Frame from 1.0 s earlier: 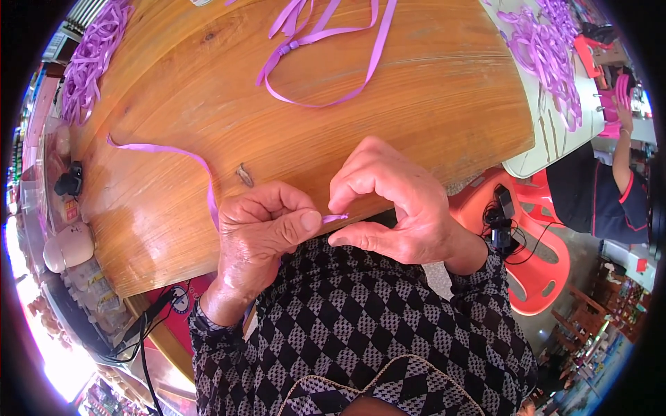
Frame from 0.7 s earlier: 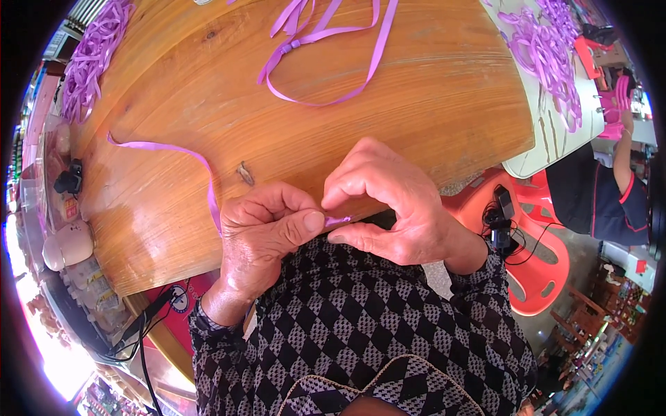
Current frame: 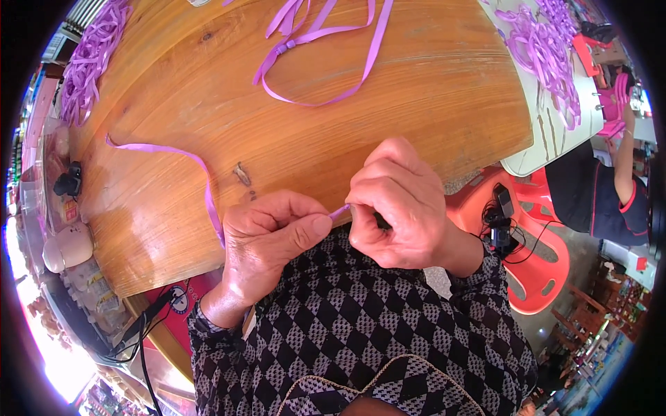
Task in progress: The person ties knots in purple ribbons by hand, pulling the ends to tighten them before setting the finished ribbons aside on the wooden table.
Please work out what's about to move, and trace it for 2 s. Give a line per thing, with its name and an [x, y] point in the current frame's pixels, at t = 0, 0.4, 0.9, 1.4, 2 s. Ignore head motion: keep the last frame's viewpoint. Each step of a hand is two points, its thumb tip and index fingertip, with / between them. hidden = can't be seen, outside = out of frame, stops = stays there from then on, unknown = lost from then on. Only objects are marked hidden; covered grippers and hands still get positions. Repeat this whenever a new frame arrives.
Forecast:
purple ribbon: [215, 220] [213, 214] [221, 249] [240, 180] [270, 193]
left hand: [325, 222]/[322, 217] [320, 224]/[317, 219] [339, 243]/[336, 238] [228, 210]/[221, 192] [252, 201]/[255, 199]
right hand: [365, 198]/[357, 197] [375, 190]/[359, 177] [369, 225]/[358, 209] [497, 80]/[490, 64] [322, 163]/[289, 133]

